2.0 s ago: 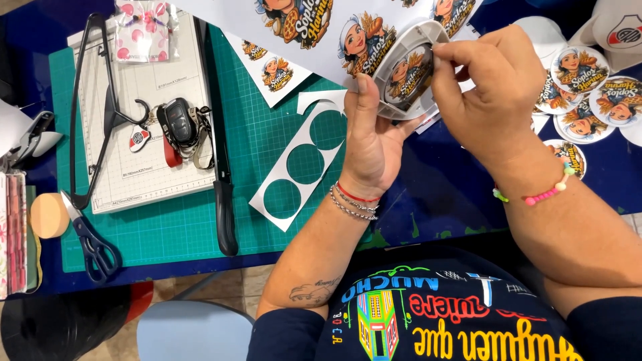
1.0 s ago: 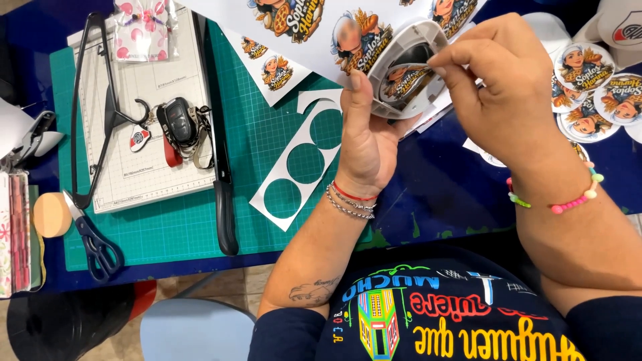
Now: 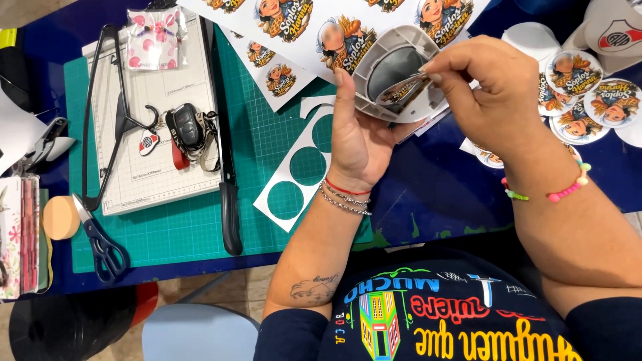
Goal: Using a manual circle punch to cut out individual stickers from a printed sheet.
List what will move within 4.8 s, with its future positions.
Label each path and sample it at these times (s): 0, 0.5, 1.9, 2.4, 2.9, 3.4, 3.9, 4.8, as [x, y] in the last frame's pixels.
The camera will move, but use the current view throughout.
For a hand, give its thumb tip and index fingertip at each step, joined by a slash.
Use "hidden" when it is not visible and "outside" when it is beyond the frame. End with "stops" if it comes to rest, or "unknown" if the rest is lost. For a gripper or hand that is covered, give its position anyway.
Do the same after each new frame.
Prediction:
grey and white circle punch: [397, 75] [400, 78] [405, 72] [418, 70] [415, 65] [435, 48] [435, 43] [460, 27]
printed sheet of large stickers: [326, 25] [335, 24] outside [302, 17] [292, 21] [296, 5] [308, 29] [314, 33]
round printed sticker: [403, 90] [481, 87] hidden hidden hidden hidden hidden hidden
left hand: [339, 73]/[389, 59] [339, 78]/[382, 60] [383, 80]/[346, 87] [399, 88]/[363, 109] [387, 87]/[358, 106] [414, 73]/[373, 94] [401, 73]/[365, 80] [418, 57]/[383, 72]
right hand: [436, 65]/[431, 70] [513, 61]/[518, 56] [400, 70]/[425, 45] [406, 76]/[441, 30] [399, 72]/[433, 29] [404, 60]/[460, 9] [398, 63]/[449, 15] [411, 53]/[481, 7]

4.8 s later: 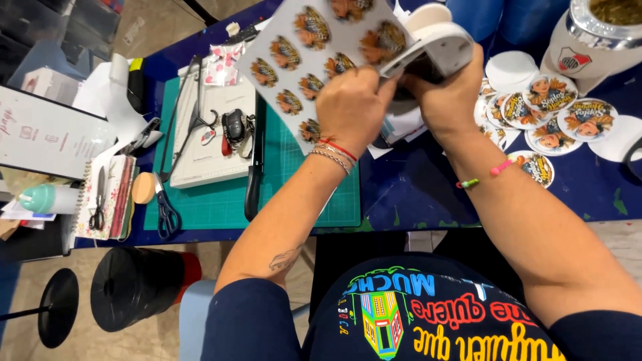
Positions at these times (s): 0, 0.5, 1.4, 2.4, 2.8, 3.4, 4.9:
grey and white circle punch: [429, 56] [432, 58] [421, 60] [394, 74] stops
printed sheet of large stickers: [321, 60] [327, 43] [301, 94] stops
left hand: [396, 77]/[371, 88] [397, 76]/[356, 72] [244, 130]/[231, 116] [245, 123]/[236, 112] stops
right hand: [396, 75]/[448, 42] [395, 69]/[424, 40] [466, 26]/[448, 35] [424, 41]/[419, 50] [420, 45]/[413, 51] stops

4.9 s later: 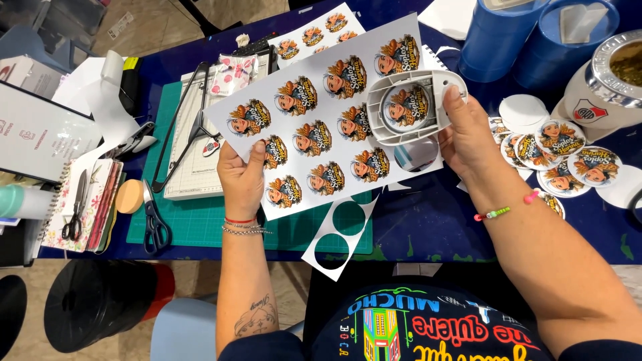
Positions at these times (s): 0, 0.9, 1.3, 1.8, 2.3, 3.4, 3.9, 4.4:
grey and white circle punch: [414, 106] [418, 104] [438, 91] [423, 89] [432, 93] [429, 114] [423, 102] [430, 96]
printed sheet of large stickers: [326, 120] [330, 115] [367, 85] [336, 51] [370, 25] [346, 66] [344, 22] outside
round printed sticker: [406, 107] [410, 104] [428, 91] [418, 88] [429, 91] [428, 115] [425, 102] [430, 96]
left hand: [260, 141]/[254, 130] [268, 146]/[229, 128] [458, 214]/[445, 189] [442, 121]/[415, 86] [448, 120]/[433, 95] [435, 133]/[443, 106] [438, 133]/[428, 108] [444, 127]/[434, 105]
right hand: [448, 83]/[435, 90] [450, 79]/[449, 88] [473, 75]/[459, 80] [461, 89]/[436, 84] [514, 48]/[427, 66] [480, 69]/[438, 68] [498, 66]/[447, 65] [508, 67]/[448, 66]

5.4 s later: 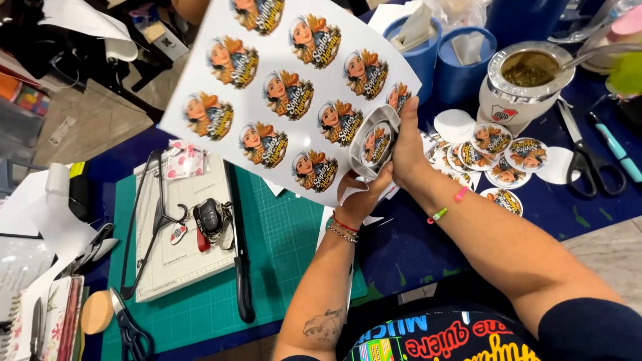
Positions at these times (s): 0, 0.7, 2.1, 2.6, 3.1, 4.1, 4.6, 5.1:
grey and white circle punch: [375, 142] [378, 139] [351, 133] [353, 133] [354, 133] [354, 144] [339, 130] [312, 116]
printed sheet of large stickers: [291, 90] [303, 58] [283, 61] [335, 86] [314, 61] [361, 74] [317, 104] [288, 93]
round printed sticker: [376, 142] [379, 138] [353, 132] [356, 132] [358, 131] [360, 148] [339, 126] [309, 111]
white paper strip with round holes: [336, 241] [336, 241] [336, 241] [336, 241] [336, 241] [336, 241] [336, 241] [311, 284]
left hand: [398, 166]/[382, 148] [375, 170]/[382, 159] [369, 159]/[338, 134] [371, 160]/[341, 133] [360, 164]/[347, 145] [364, 167]/[340, 136] [335, 154]/[321, 132] [303, 148]/[296, 122]
right hand: [410, 85]/[380, 97] [418, 83]/[368, 98] [369, 133]/[370, 112] [371, 133]/[373, 118] [364, 142]/[354, 140] [382, 129]/[373, 133] [374, 279]/[362, 256] [329, 278]/[315, 244]

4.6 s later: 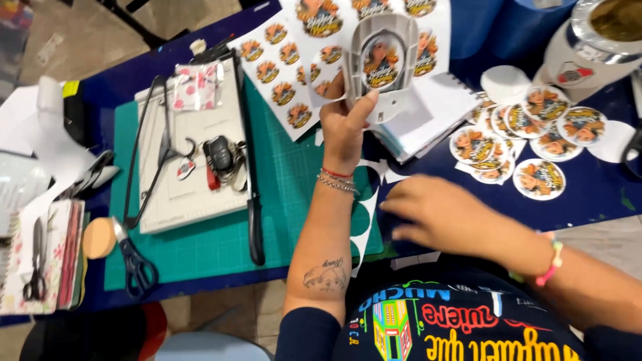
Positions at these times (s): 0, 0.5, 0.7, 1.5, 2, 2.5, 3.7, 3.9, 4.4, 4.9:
grey and white circle punch: [381, 66] [365, 36] [364, 22] [338, 74] [375, 96] [391, 102] [403, 104] stops
printed sheet of large stickers: [361, 30] outside outside outside [352, 27] [375, 16] [374, 28] [373, 30] stops
round printed sticker: [382, 61] [363, 29] [365, 11] [339, 70] [372, 93] [388, 98] [403, 100] stops
white paper strip with round holes: [365, 216] [325, 232] [320, 231] [306, 174] stops
left hand: [372, 94]/[358, 68] [349, 76]/[342, 44] [348, 62]/[338, 21] [338, 113]/[322, 81] [366, 122]/[354, 94] [377, 127]/[373, 98] [394, 133]/[371, 101] [394, 134]/[371, 102] [396, 133]/[376, 106] [397, 129]/[374, 98]
right hand: [394, 235]/[384, 210] [341, 230]/[330, 195] [329, 222]/[313, 202] [404, 198]/[405, 173] [403, 193]/[409, 182] [455, 76]/[455, 71] [435, 87]/[439, 97] [435, 88]/[439, 100] [432, 94]/[437, 101] [436, 94]/[438, 102]

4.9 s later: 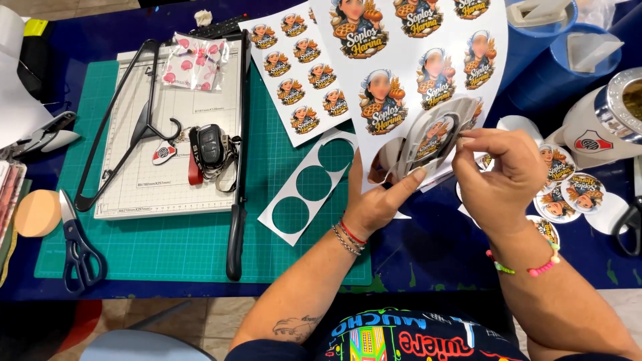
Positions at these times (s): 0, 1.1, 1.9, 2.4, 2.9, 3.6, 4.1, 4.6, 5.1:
grey and white circle punch: [433, 141] [424, 136] [424, 138] [424, 136] [424, 134] [423, 136] [423, 140] stops
printed sheet of large stickers: [416, 58] [399, 59] [407, 50] [406, 43] [407, 53] [408, 52] [407, 50] [392, 46] [389, 62]
round printed sticker: [435, 137] [426, 134] [428, 140] [429, 141] [430, 141] [429, 143] [429, 147] stops
left hand: [423, 168]/[402, 128] [416, 166]/[396, 134] [411, 164]/[397, 130] [415, 164]/[395, 129] [414, 164]/[399, 133] [414, 166]/[400, 135] [418, 175]/[396, 133] [422, 187]/[391, 136] [419, 181]/[392, 141]
right hand: [466, 138]/[468, 148] [465, 132]/[480, 129] [453, 138]/[466, 123] [454, 137]/[469, 127] [455, 136]/[470, 124] [456, 138]/[468, 130] [455, 140]/[467, 131] stops

